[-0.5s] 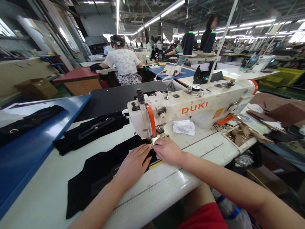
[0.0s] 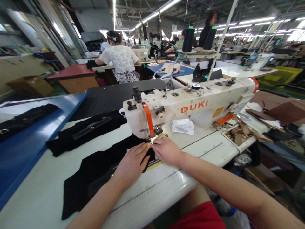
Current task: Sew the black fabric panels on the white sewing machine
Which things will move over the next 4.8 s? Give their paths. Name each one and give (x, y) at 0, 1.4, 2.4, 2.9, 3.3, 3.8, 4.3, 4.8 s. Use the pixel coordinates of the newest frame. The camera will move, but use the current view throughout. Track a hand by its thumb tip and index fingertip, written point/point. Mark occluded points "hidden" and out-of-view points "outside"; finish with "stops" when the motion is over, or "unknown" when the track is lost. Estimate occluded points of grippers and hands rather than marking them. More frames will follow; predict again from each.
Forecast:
black fabric panel with zipper pocket: (104, 176) (50, 213) (82, 136) stops
black fabric panel with zipper pocket: hidden hidden hidden hidden outside (61, 211) (98, 182) (101, 184)
white label strip: (140, 148) (107, 174) hidden hidden hidden hidden hidden hidden
left hand: (149, 156)/(151, 147) (61, 215)/(80, 190) unknown
right hand: (153, 149)/(153, 151) (154, 153)/(152, 156) (154, 157)/(151, 158) (155, 156)/(152, 158) (155, 156)/(152, 158) (154, 153)/(153, 157) (184, 133)/(181, 133) (185, 131)/(184, 134)

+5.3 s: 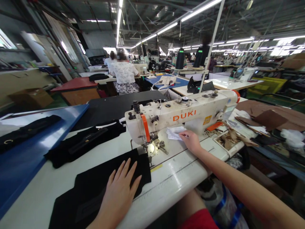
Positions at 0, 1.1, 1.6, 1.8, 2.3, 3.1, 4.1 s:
black fabric panel with zipper pocket: (101, 192) (98, 194) (99, 192) (98, 193) (99, 192) (103, 188) (106, 181)
white label strip: (175, 134) (137, 163) (136, 162) (139, 161) (139, 161) (137, 159) (138, 155)
left hand: (137, 178)/(137, 163) (134, 165)/(139, 165) (139, 166)/(143, 167) (139, 167)/(145, 166) (140, 167)/(146, 164) (145, 168)/(147, 158) (146, 162)/(149, 153)
right hand: (180, 134)/(178, 136) (147, 184)/(143, 179) (148, 181)/(145, 178) (150, 182)/(146, 179) (150, 182)/(145, 180) (150, 160)/(150, 161) (151, 156)/(151, 157)

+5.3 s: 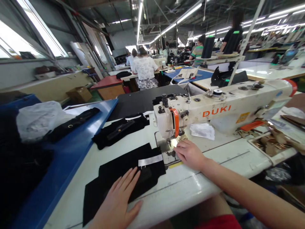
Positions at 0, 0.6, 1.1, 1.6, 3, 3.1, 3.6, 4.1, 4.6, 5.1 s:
black fabric panel with zipper pocket: (123, 178) (116, 128) (118, 132) stops
black fabric panel with zipper pocket: hidden hidden outside outside (130, 171) (132, 171) (134, 173) stops
white label strip: (150, 160) (126, 115) hidden hidden hidden hidden hidden hidden hidden hidden
white label strip: hidden hidden hidden hidden (198, 129) (199, 130) (176, 156) (165, 154) (162, 153) (163, 151)
left hand: (139, 194)/(141, 170) (116, 129)/(118, 121) (11, 166)/outside outside (165, 162)/(165, 151) (166, 161)/(165, 151) (168, 165)/(171, 151) (160, 156)/(165, 153) (165, 156)/(170, 157) (165, 153)/(169, 154)
right hand: (176, 150)/(174, 153) (177, 151)/(175, 155) (177, 154)/(174, 155) (177, 154)/(174, 156) (203, 134)/(202, 136) (202, 133)/(201, 135) (185, 155)/(182, 157) (175, 160)/(171, 159) (175, 170)/(171, 167) (176, 170)/(171, 167)

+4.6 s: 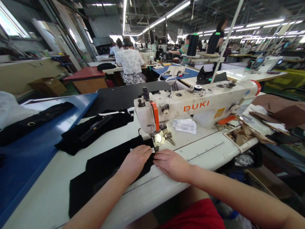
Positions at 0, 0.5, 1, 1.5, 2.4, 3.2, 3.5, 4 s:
black fabric panel with zipper pocket: (110, 174) (111, 173) (111, 172) (111, 173) (115, 164) (116, 161) (115, 159) (104, 172)
white label strip: (144, 150) (144, 149) (144, 148) (144, 150) (144, 144) (143, 144) (143, 141) (142, 150)
left hand: (146, 154)/(153, 154) (147, 151)/(152, 151) (148, 151)/(152, 151) (147, 154)/(153, 151) (153, 149)/(155, 143) (153, 149)/(155, 143) (153, 146)/(153, 139) (142, 163)/(142, 146)
right hand: (156, 166)/(153, 164) (157, 166)/(153, 164) (157, 166)/(153, 164) (156, 152)/(155, 152) (156, 144)/(157, 146) (157, 144)/(158, 146) (157, 144)/(158, 146) (158, 147)/(158, 150)

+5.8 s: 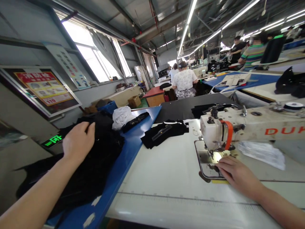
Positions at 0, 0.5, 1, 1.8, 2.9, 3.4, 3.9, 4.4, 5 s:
black fabric panel with zipper pocket: (91, 137) (168, 166) (175, 166) (179, 169) (174, 169) (174, 169) (175, 169) (178, 163) (180, 162)
white label strip: hidden hidden (254, 147) (251, 162) (206, 160) (205, 160) (201, 160) (204, 153) (203, 153)
left hand: (94, 125)/(95, 130) (194, 173)/(198, 175) (209, 175)/(206, 171) (217, 185)/(222, 175) (202, 165)/(208, 166) (203, 164)/(207, 165) (208, 172)/(210, 164) (211, 164)/(213, 157) (211, 164)/(214, 158)
right hand: (220, 168)/(215, 169) (229, 162)/(224, 162) (259, 153)/(257, 156) (249, 162)/(245, 164) (216, 182)/(211, 177) (214, 168)/(212, 166) (214, 167)/(213, 168) (218, 162)/(217, 162) (218, 161)/(217, 161)

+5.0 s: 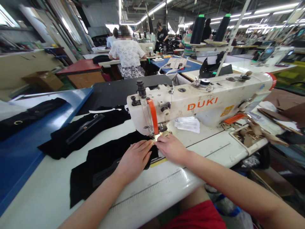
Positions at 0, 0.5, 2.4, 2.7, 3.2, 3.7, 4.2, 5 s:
black fabric panel with zipper pocket: (111, 167) (110, 165) (78, 133) stops
black fabric panel with zipper pocket: hidden hidden hidden outside (97, 174) (105, 174) (97, 183) (104, 177)
white label strip: (143, 143) (142, 139) hidden hidden (100, 109) stops
white label strip: hidden hidden hidden hidden hidden (182, 124) (167, 147) (139, 158)
left hand: (151, 152)/(155, 144) (150, 145)/(152, 139) unknown
right hand: (157, 147)/(157, 147) (158, 146)/(159, 148) (159, 156)/(155, 155) (159, 152)/(155, 155) (186, 130)/(183, 128) (187, 127)/(186, 130) (176, 149)/(174, 151) (146, 155)/(149, 157)

